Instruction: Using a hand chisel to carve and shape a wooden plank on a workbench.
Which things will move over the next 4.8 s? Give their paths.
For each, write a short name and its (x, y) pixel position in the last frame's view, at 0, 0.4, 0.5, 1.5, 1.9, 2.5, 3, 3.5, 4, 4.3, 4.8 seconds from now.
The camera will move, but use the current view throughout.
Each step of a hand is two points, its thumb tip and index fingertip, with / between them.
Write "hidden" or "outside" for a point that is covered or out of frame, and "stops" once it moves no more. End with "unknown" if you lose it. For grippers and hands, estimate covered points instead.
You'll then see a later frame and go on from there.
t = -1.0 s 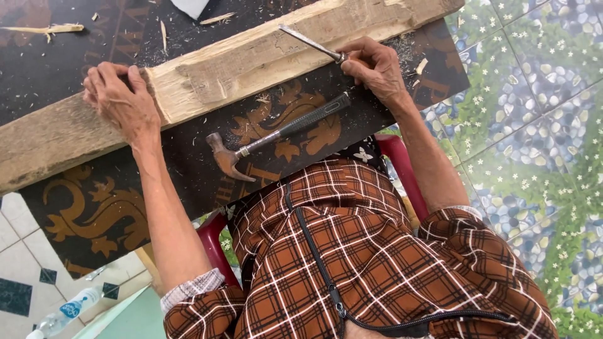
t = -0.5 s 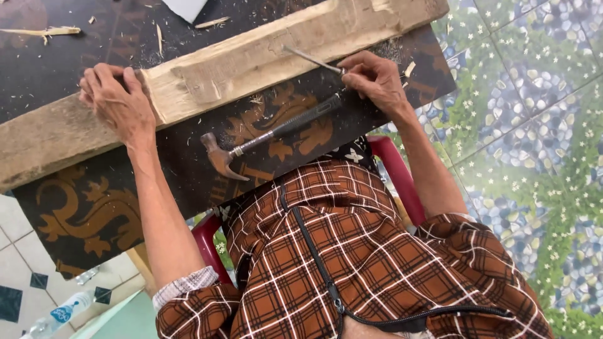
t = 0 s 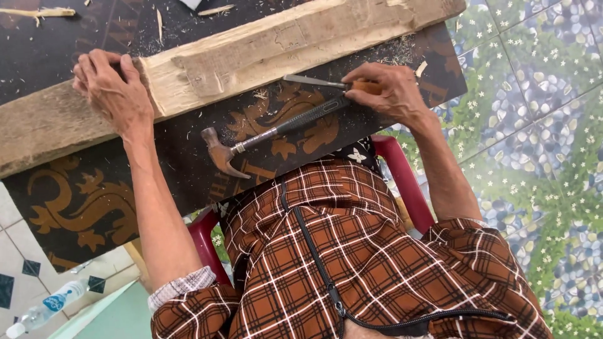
chisel with orange wooden handle: (340, 86) (327, 75) (332, 73) (329, 69) (334, 66) (314, 68) (331, 70) (317, 64) (309, 64) (307, 68) (297, 74)
left hand: (124, 54)/(116, 65) (124, 56)/(115, 64) (125, 55)/(116, 66) (127, 56)/(116, 65) (126, 56)/(117, 66) (125, 54)/(117, 65) (126, 57)/(118, 67) (126, 53)/(113, 56) (125, 53)/(101, 41) (126, 50)/(117, 56) (126, 54)/(117, 63)
right hand: (350, 88)/(349, 79) (335, 81)/(335, 69) (338, 80)/(338, 69) (338, 74)/(336, 64) (340, 71)/(338, 62) (325, 74)/(324, 64) (339, 71)/(337, 65) (325, 68)/(324, 58) (319, 69)/(317, 59) (315, 72)/(314, 64) (309, 79)/(306, 70)

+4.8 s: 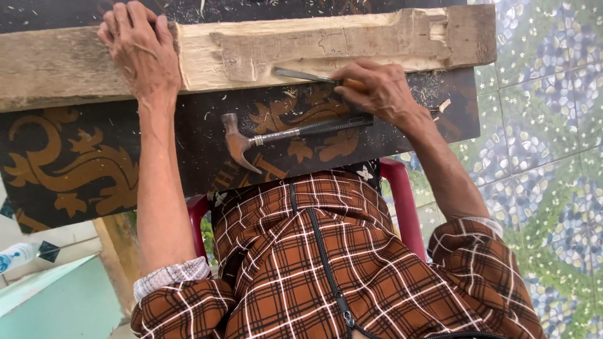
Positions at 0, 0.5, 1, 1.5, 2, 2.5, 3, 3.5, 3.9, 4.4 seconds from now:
chisel with orange wooden handle: (329, 81) (353, 77) (361, 85) (366, 96) (305, 67) (245, 72) (224, 77) (257, 53) (263, 57) (275, 55)
left hand: (161, 16)/(151, 24) (162, 18)/(152, 26) (159, 16)/(149, 21) (159, 16)/(149, 23) (318, 90)/(309, 18) (252, 65)/(228, 49) (201, 75)/(176, 56) (249, 51)/(220, 24) (256, 55)/(232, 27) (269, 55)/(246, 29)
right hand: (339, 89)/(339, 79) (363, 87)/(362, 77) (369, 93)/(367, 80) (383, 104)/(380, 90) (296, 74)/(307, 42) (317, 122)/(312, 111) (313, 138)/(313, 119) stops

